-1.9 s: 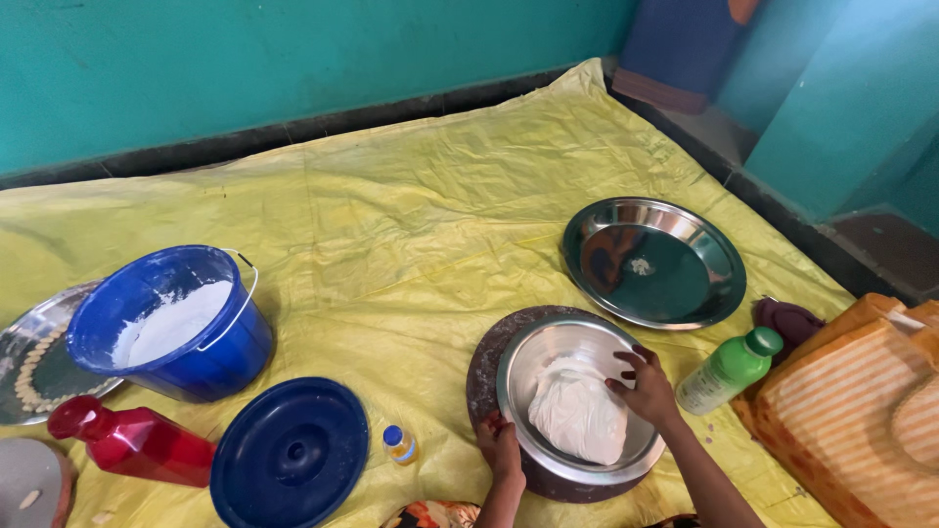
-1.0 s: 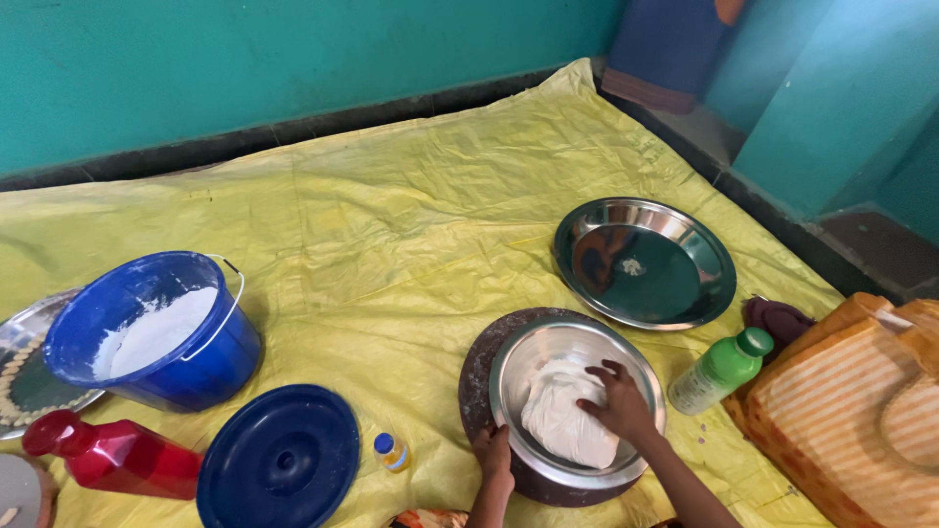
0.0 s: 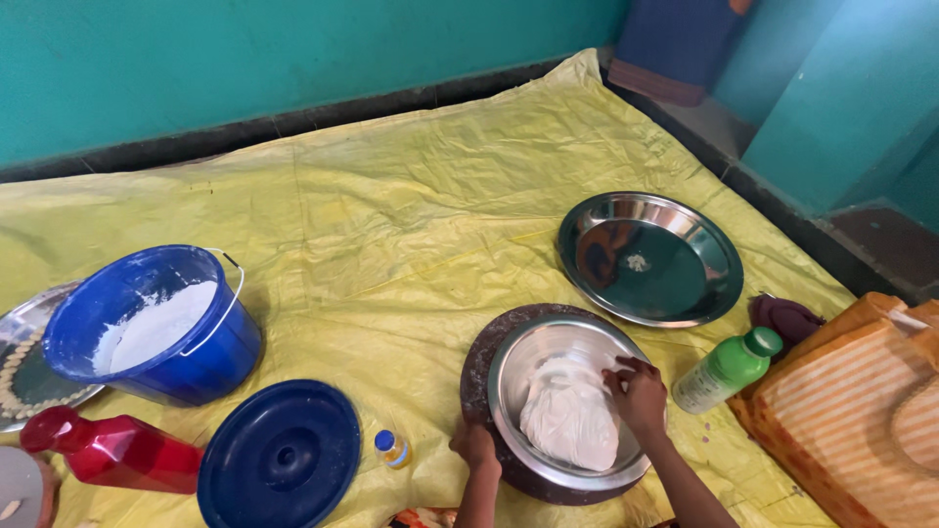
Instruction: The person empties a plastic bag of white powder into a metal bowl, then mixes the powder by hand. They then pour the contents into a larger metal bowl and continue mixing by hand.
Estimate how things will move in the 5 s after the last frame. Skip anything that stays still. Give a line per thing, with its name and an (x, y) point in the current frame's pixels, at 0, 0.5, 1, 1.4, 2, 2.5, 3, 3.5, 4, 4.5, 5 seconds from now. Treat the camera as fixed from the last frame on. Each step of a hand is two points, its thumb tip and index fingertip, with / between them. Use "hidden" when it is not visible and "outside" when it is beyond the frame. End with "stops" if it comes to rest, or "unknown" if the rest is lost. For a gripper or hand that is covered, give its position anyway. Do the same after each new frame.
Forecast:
clear plastic bag: (569, 417) (569, 417) (582, 421) (592, 413) (610, 408) (605, 413) (603, 391) (595, 369) (616, 367) (617, 385) (618, 391)
left hand: (478, 408)/(465, 405) (550, 402)/(543, 379) (552, 383)/(548, 383) (557, 365)/(552, 366) (605, 360)/(603, 355) (599, 368)/(598, 369) (587, 321)/(588, 321) (586, 311)/(586, 309) (616, 322)/(613, 320) (611, 342)/(620, 323) (590, 337)/(606, 325)
right hand: (604, 374)/(608, 376) (605, 416)/(609, 401) (607, 406)/(610, 404) (618, 383)/(620, 382) (623, 360)/(623, 359) (616, 396)/(614, 378) (620, 346)/(623, 340) (566, 411)/(607, 355) (601, 387)/(610, 370) (642, 345)/(648, 328) (642, 330)/(643, 317)

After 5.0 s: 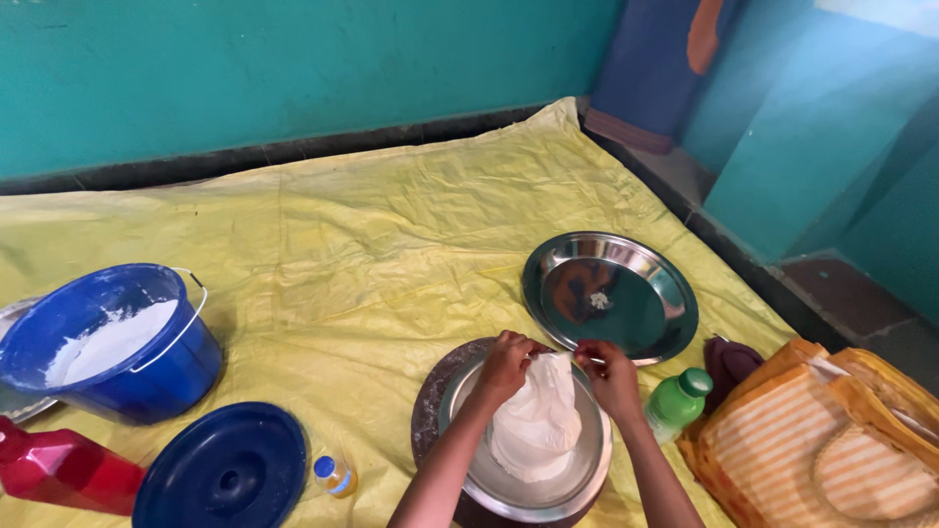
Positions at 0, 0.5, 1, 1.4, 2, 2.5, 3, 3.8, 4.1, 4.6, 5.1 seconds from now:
left hand: (527, 362)/(542, 351) (523, 354)/(526, 349) (518, 345)/(521, 342) (531, 380)/(517, 367) (531, 381)/(517, 364) (531, 374)/(518, 353) (529, 365)/(526, 344) (522, 366)/(522, 352) (543, 372)/(529, 369) (515, 354)/(517, 359) (538, 371)/(532, 372)
right hand: (577, 358)/(580, 346) (575, 367)/(575, 359) (595, 364)/(590, 351) (586, 361)/(594, 347) (569, 387)/(597, 360) (554, 397)/(565, 376) (575, 383)/(578, 365) (609, 372)/(615, 355) (573, 389)/(586, 400) (598, 372)/(595, 389) (565, 399)/(577, 399)

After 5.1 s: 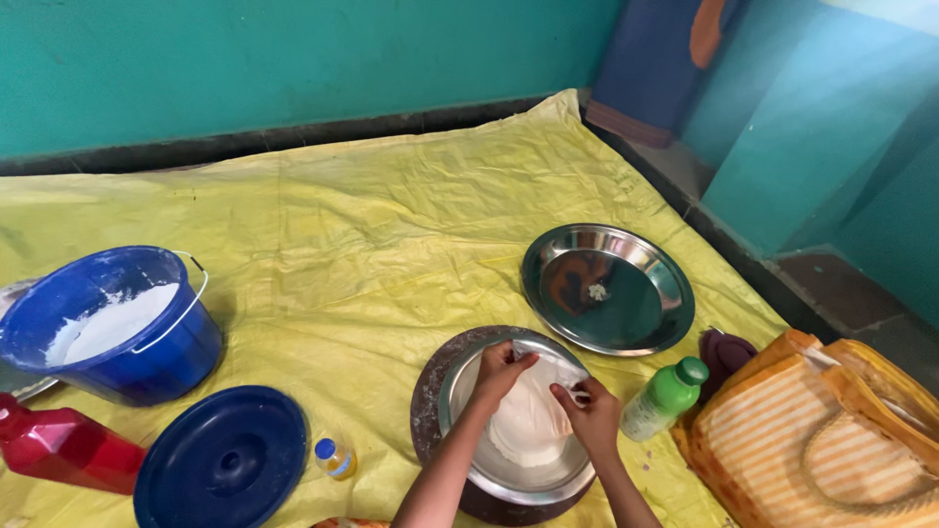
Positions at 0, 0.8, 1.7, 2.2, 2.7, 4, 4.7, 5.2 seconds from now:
clear plastic bag: (533, 406) (537, 400) (536, 398) (536, 399) (537, 400) (532, 399) (525, 388) (523, 383)
left hand: (536, 357)/(530, 358) (522, 366)/(514, 356) (523, 369)/(511, 362) (531, 365)/(516, 341) (535, 370)/(516, 336) (473, 434)/(455, 402) (445, 425)/(437, 407) (447, 423)/(437, 401)
right hand: (562, 385)/(574, 384) (577, 380)/(588, 381) (565, 384)/(575, 385) (571, 378)/(594, 353) (561, 377)/(568, 375) (537, 379)/(523, 368) (544, 355)/(534, 347) (544, 344)/(533, 331)

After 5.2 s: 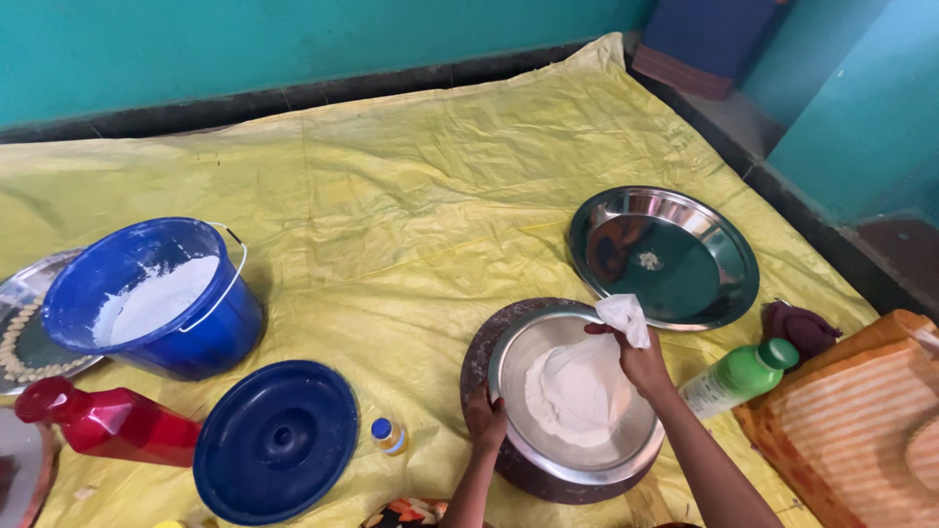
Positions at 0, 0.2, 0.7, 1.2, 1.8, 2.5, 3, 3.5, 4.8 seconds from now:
clear plastic bag: (591, 367) (593, 368) (604, 366) (613, 362) (621, 349) (611, 327) (593, 360) (592, 358) (599, 344)
left hand: (500, 402)/(489, 379) (500, 400)/(489, 377) (495, 402)/(483, 380) (501, 410)/(482, 387) (602, 356)/(587, 345) (598, 347)/(583, 341) (574, 351)/(550, 324) (574, 340)/(563, 321) (568, 343)/(545, 333)
right hand: (614, 326)/(602, 311) (618, 329)/(604, 313) (630, 316)/(617, 300) (637, 313)/(626, 293) (614, 336)/(611, 325) (621, 353)/(623, 339) (627, 351)/(624, 339) (636, 358)/(626, 327) (630, 338)/(631, 320)

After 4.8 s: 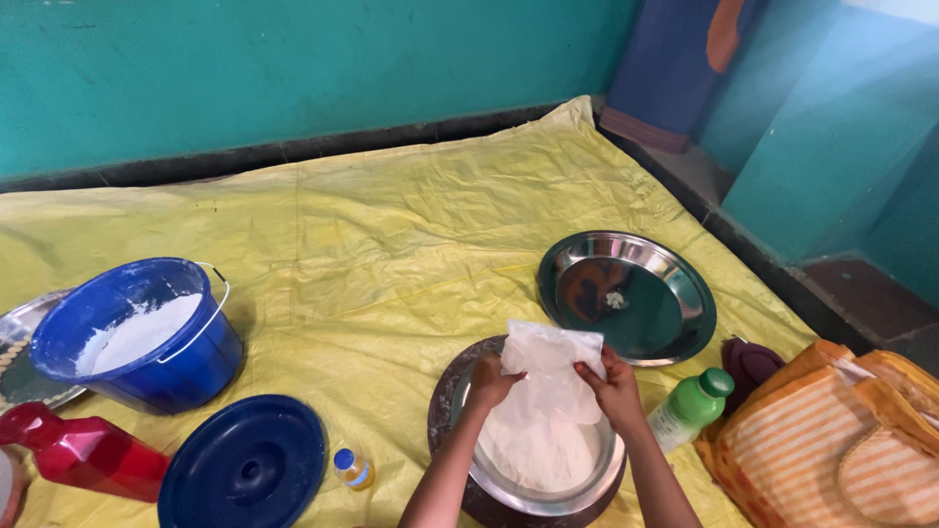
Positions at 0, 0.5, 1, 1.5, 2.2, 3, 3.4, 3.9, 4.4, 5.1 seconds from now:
clear plastic bag: (552, 374) (558, 355) (541, 348) (557, 334) (551, 349) (531, 364) (532, 348) (538, 346) (530, 328) (532, 348)
left hand: (526, 375)/(506, 365) (543, 350)/(510, 330) (533, 341)/(532, 324) (507, 337)/(505, 322) (515, 344)/(514, 336) (525, 310)/(491, 316) (510, 316)/(510, 308) (508, 303)/(508, 294) (523, 279)/(499, 275) (512, 261)/(504, 267)
right hand: (576, 367)/(577, 350) (581, 356)/(586, 343) (575, 360)/(566, 342) (600, 357)/(603, 353) (583, 362)/(587, 364) (542, 380)/(551, 374) (595, 366)/(610, 351) (581, 363)/(579, 360) (584, 378)/(566, 367) (577, 394)/(544, 383)

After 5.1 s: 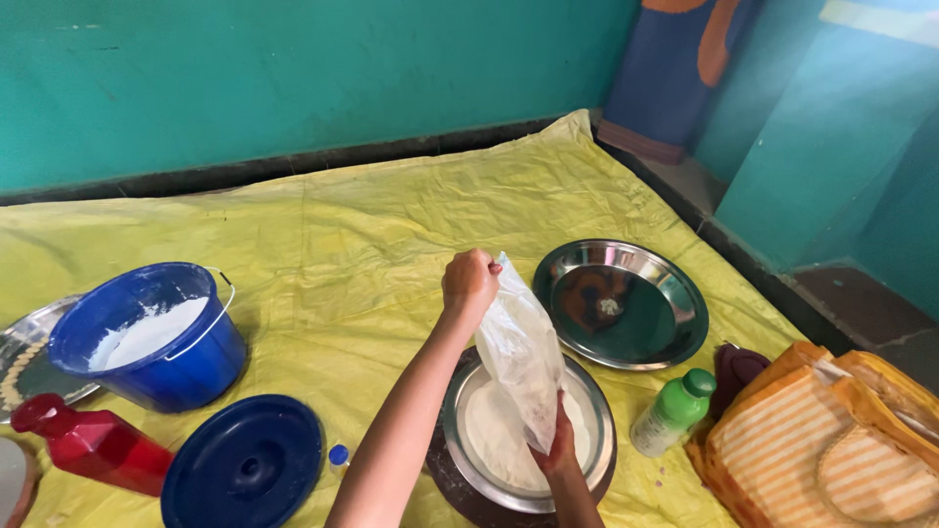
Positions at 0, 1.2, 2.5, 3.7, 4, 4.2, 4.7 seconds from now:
clear plastic bag: (521, 349) (522, 332) (407, 378) stops
left hand: (498, 263)/(491, 269) (506, 246)/(499, 253) (382, 410)/(380, 416) (472, 456)/(450, 420) (469, 457)/(454, 425) (468, 457)/(455, 426) (470, 456)/(459, 439)
right hand: (564, 394)/(534, 384) (526, 398)/(510, 391) (552, 389)/(557, 381) (508, 396)/(531, 380) (500, 415)/(521, 388) (503, 443)/(508, 403) (542, 415)/(532, 396)

